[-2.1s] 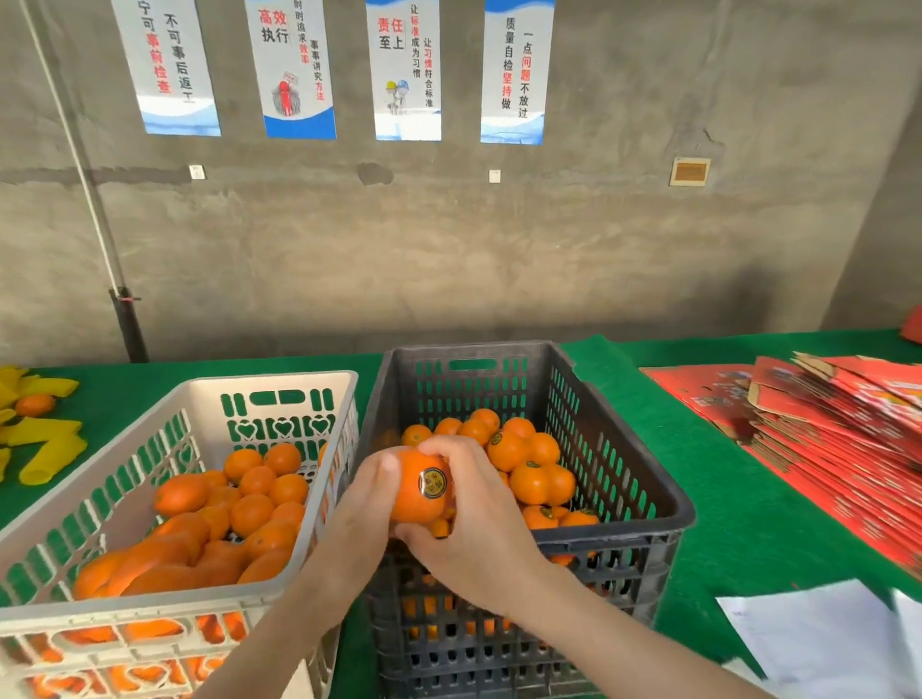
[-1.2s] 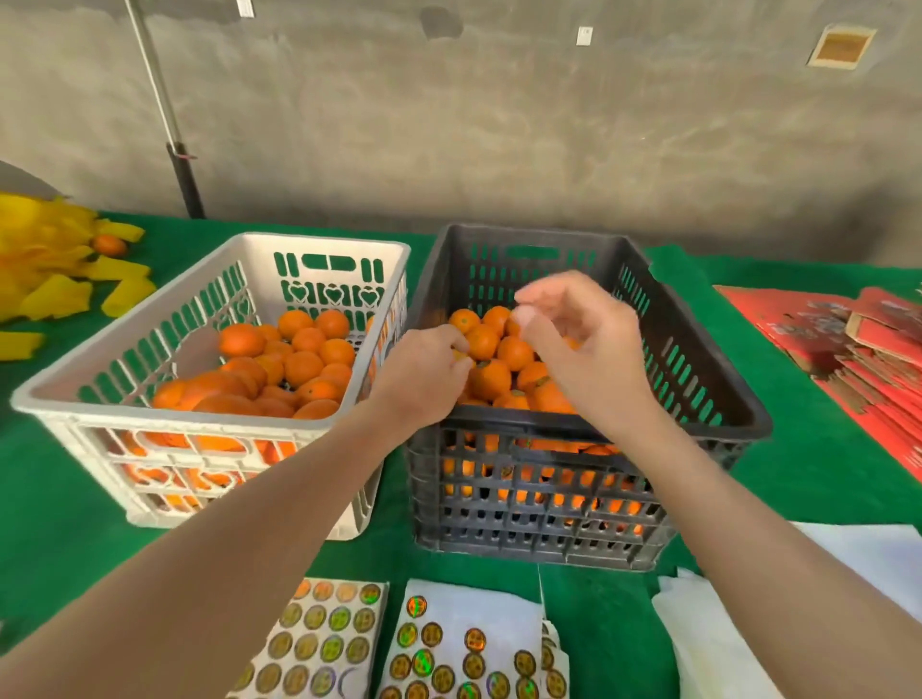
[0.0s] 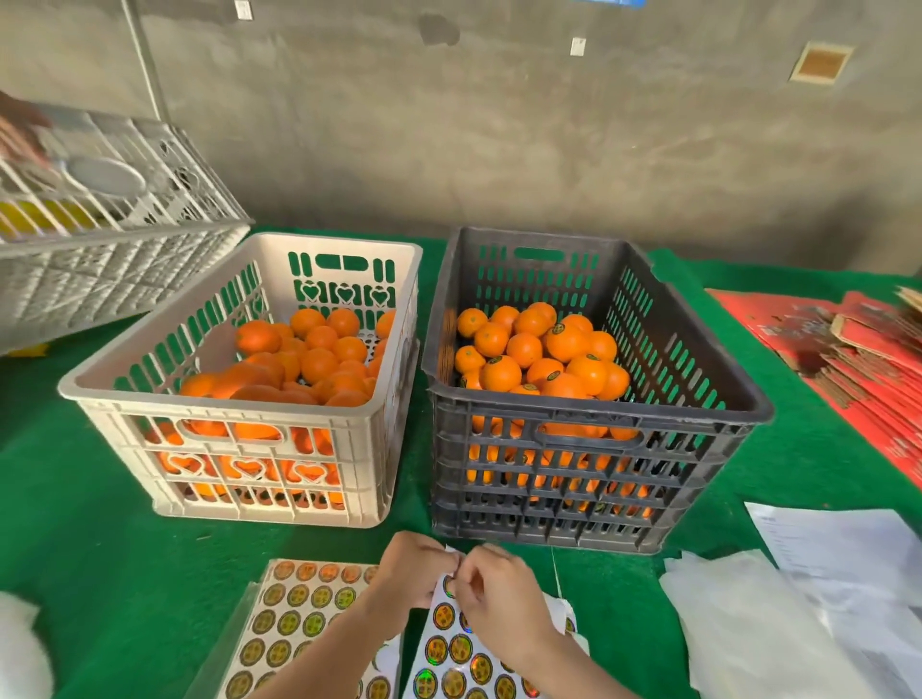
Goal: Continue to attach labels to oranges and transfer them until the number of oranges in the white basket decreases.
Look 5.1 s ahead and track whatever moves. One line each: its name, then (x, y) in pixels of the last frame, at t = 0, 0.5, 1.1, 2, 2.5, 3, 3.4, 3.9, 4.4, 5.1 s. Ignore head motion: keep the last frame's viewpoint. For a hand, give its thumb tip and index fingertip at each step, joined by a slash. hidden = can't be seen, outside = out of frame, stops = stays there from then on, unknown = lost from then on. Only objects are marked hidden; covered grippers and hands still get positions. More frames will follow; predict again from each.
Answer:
orange: hidden hidden hidden (378, 310) (459, 307) (471, 323) (475, 362) (563, 313) (599, 405) hidden
white sheet of round holographic stickers: (475, 649) (488, 594) (488, 594) (488, 594) (488, 594) (488, 594) (488, 594) (488, 594) (488, 594) (492, 674)
round holographic sticker: (451, 585) (377, 364) (295, 340) (389, 201) (495, 263) (489, 329) (483, 379) (585, 316) hidden hidden
left hand: (450, 563)/(455, 565) (335, 439)/(341, 429) (272, 396)/(257, 399) (345, 271)/(389, 321) (471, 309)/(462, 272) (474, 305)/(486, 306) (490, 357)/(491, 340) (506, 345)/(504, 347) (505, 359)/(497, 357) (503, 362)/(488, 343)
right hand: (457, 572)/(460, 586) (376, 356)/(376, 357) (339, 376)/(290, 336) (386, 329)/(382, 214) (474, 280)/(490, 269) (487, 319)/(493, 327) (485, 366)/(513, 333) (547, 348)/(556, 285) (621, 427)/(590, 388) (484, 595)/(507, 596)

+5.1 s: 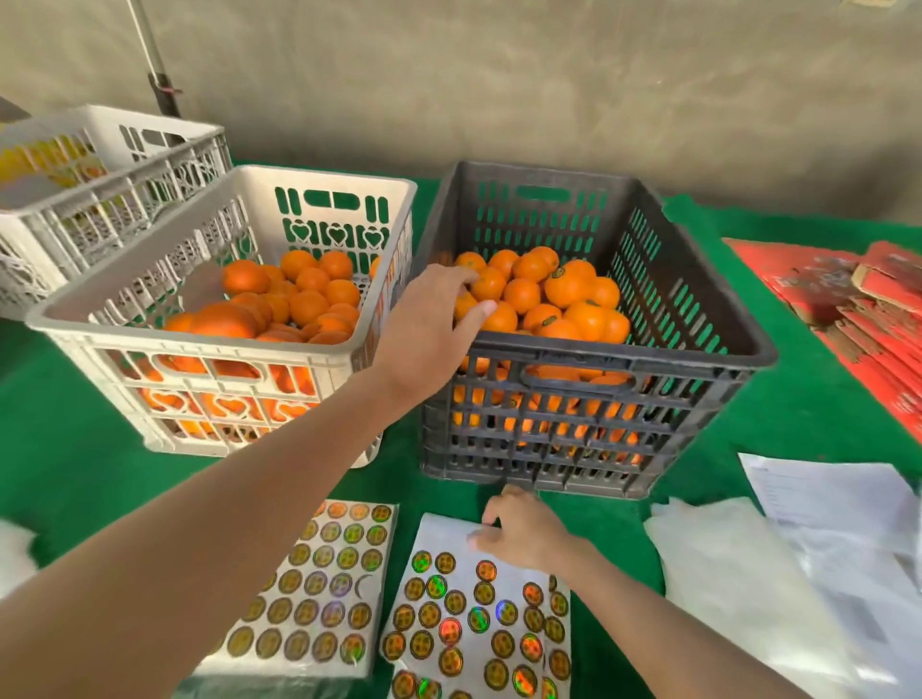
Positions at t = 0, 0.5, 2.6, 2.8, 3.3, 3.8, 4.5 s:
orange: hidden hidden (321, 321) (285, 248) (329, 236) (372, 280) (600, 337)
white sheet of round holographic stickers: (473, 605) (464, 581) hidden hidden hidden hidden (481, 506)
round holographic sticker: hidden hidden (335, 215) (356, 207) (346, 243) (387, 299) hidden
left hand: (487, 299)/(474, 279) (451, 523)/(454, 519) (342, 303)/(338, 309) (293, 224)/(310, 235) (336, 200)/(361, 221) (378, 246)/(401, 256) (509, 296)/(497, 289)
right hand: (467, 533)/(490, 535) (476, 490)/(477, 484) (340, 239)/(333, 213) (358, 200)/(352, 205) (343, 226)/(354, 234) (353, 283)/(390, 200) (618, 364)/(584, 321)

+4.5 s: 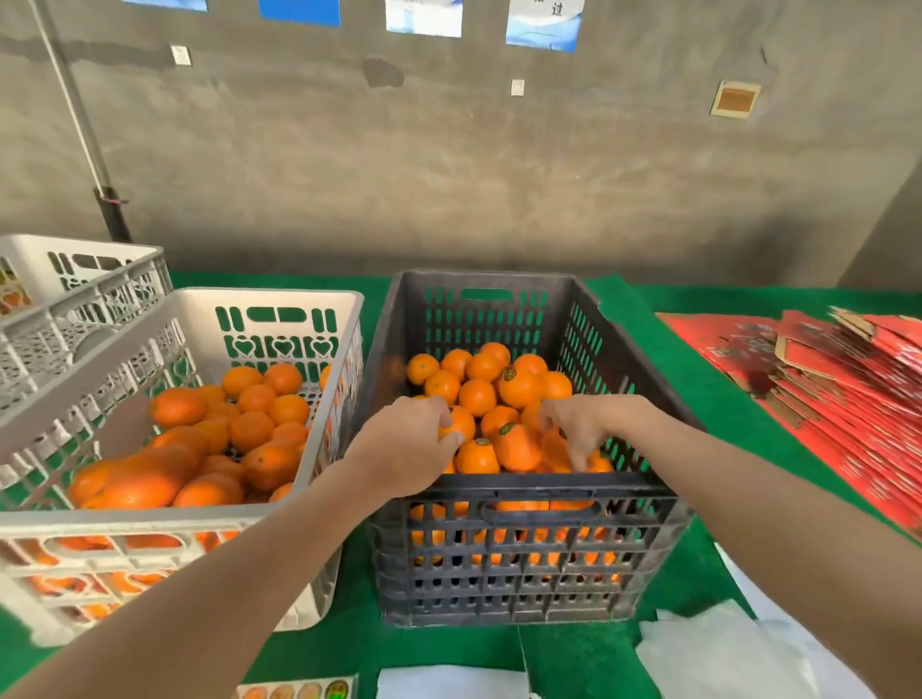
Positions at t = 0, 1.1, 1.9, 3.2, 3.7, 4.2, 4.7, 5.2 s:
orange: hidden hidden hidden hidden hidden (132, 425) (159, 353) (301, 393)
white sheet of round holographic stickers: (452, 685) outside outside outside stops
round holographic sticker: hidden hidden hidden (336, 624) (266, 501) (194, 374) (119, 242) (289, 333)
left hand: (461, 422)/(449, 412) (449, 410)/(428, 433) (463, 669)/(442, 666) (437, 588)/(415, 599) (140, 431)/(139, 420) (168, 449)/(182, 404) (185, 398)/(221, 333) (270, 348)/(318, 359)
right hand: (581, 475)/(542, 427) (483, 693)/(504, 657) (476, 628)/(474, 612) (371, 567)/(361, 578) (226, 436)/(156, 366) (235, 398)/(221, 359) (187, 398)/(254, 269) (347, 353)/(346, 340)

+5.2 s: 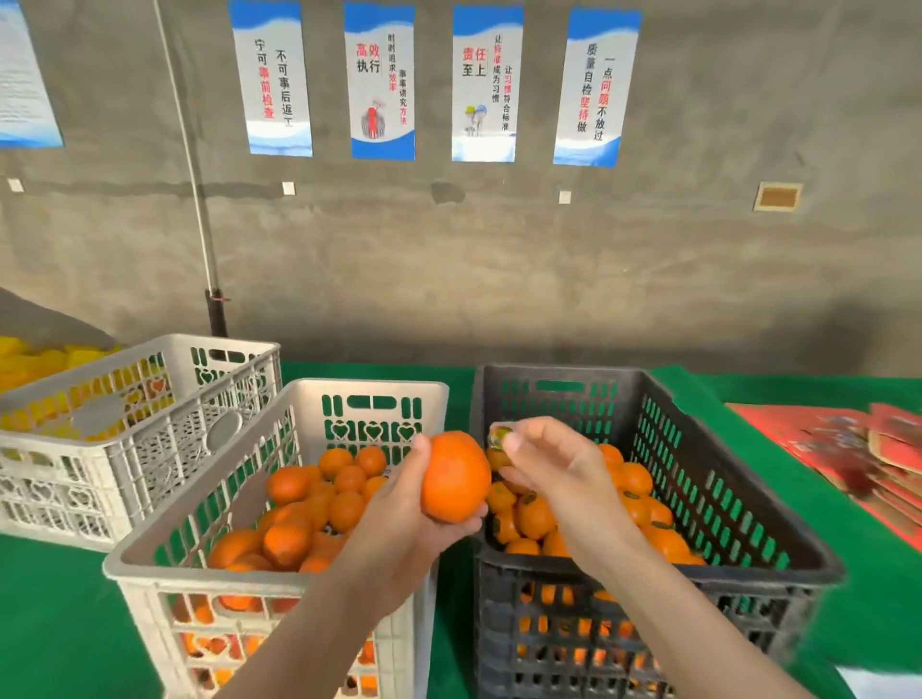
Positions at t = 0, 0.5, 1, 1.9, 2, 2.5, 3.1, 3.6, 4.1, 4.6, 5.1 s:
orange: (454, 476) (491, 495) (508, 493) (677, 522) stops
round holographic sticker: (501, 434) (508, 459) (515, 485) (686, 506) stops
round holographic sticker: hidden hidden hidden hidden hidden hidden hidden hidden outside (434, 544) (367, 423)
left hand: (432, 438)/(448, 447) (479, 451)/(499, 454) (474, 448)/(500, 467) (561, 491)/(549, 486) (563, 489)/(552, 481) (570, 543)/(564, 515) outside outside outside (304, 506)/(322, 494) (375, 549)/(380, 521)
right hand: (496, 444)/(488, 433) (507, 479)/(521, 498) (488, 544)/(517, 450) (660, 479)/(644, 432) (627, 434)/(625, 413) outside outside outside outside (392, 478)/(361, 423) (386, 484)/(360, 419)

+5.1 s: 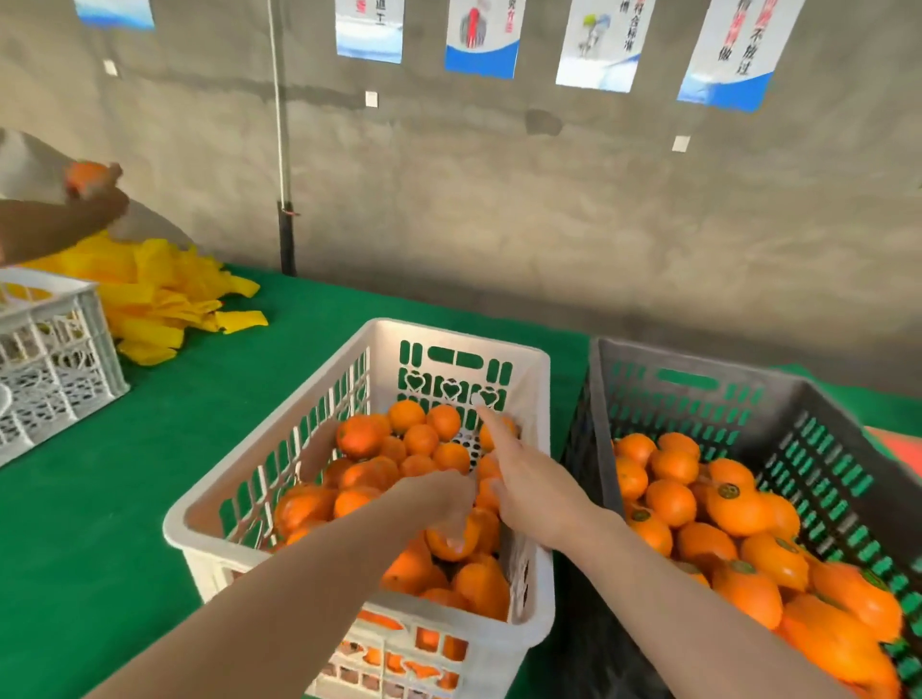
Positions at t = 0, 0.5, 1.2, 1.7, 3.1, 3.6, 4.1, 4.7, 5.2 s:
orange: (452, 532) (468, 438) (511, 486) (571, 510) (685, 512) hidden hidden hidden hidden
round holographic sticker: (477, 399) (533, 391) (552, 477) (620, 525) hidden hidden hidden hidden hidden
left hand: (460, 544)/(464, 506) (479, 464)/(458, 415) (515, 450)/(521, 432) (583, 493)/(578, 461) (701, 557)/(696, 572) (725, 580)/(705, 564) outside outside outside
right hand: (490, 478)/(470, 393) (531, 411)/(530, 386) (562, 468)/(546, 458) (613, 522)/(626, 520) (684, 548)/(665, 486) outside outside outside outside

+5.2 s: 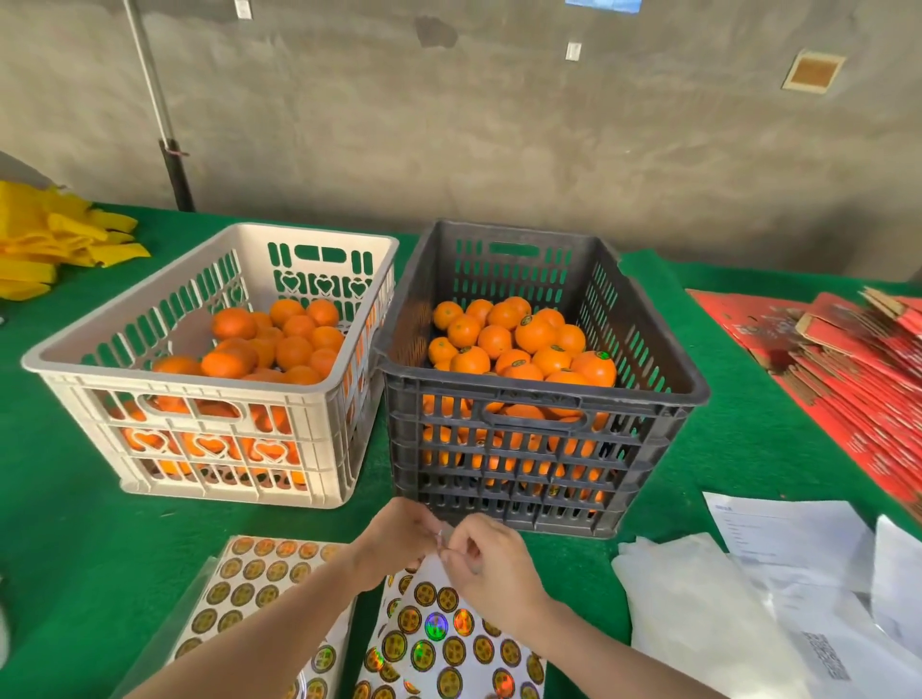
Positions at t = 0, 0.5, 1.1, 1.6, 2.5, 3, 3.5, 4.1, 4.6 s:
orange: hidden hidden hidden (247, 309) (269, 269) (296, 296) (466, 296) hidden hidden
white sheet of round holographic stickers: (461, 634) (428, 519) (428, 519) (428, 519) (428, 519) (428, 519) (428, 519) (428, 519) (476, 644)
round holographic sticker: (441, 540) (350, 352) (262, 250) (293, 253) (273, 262) (306, 297) hidden hidden hidden
left hand: (429, 546)/(442, 550) (309, 369)/(316, 356) (218, 336)/(221, 316) (255, 286)/(256, 298) (261, 220)/(306, 254) (290, 251)/(323, 262) (419, 306)/(437, 289) (431, 323)/(441, 315) (419, 321)/(422, 296)
right hand: (448, 548)/(456, 555) (357, 350)/(362, 356) (289, 314)/(255, 245) (295, 294)/(287, 241) (273, 257)/(274, 262) (300, 280)/(320, 253) (460, 322)/(466, 259) (454, 308)/(457, 285) (451, 571)/(467, 523)

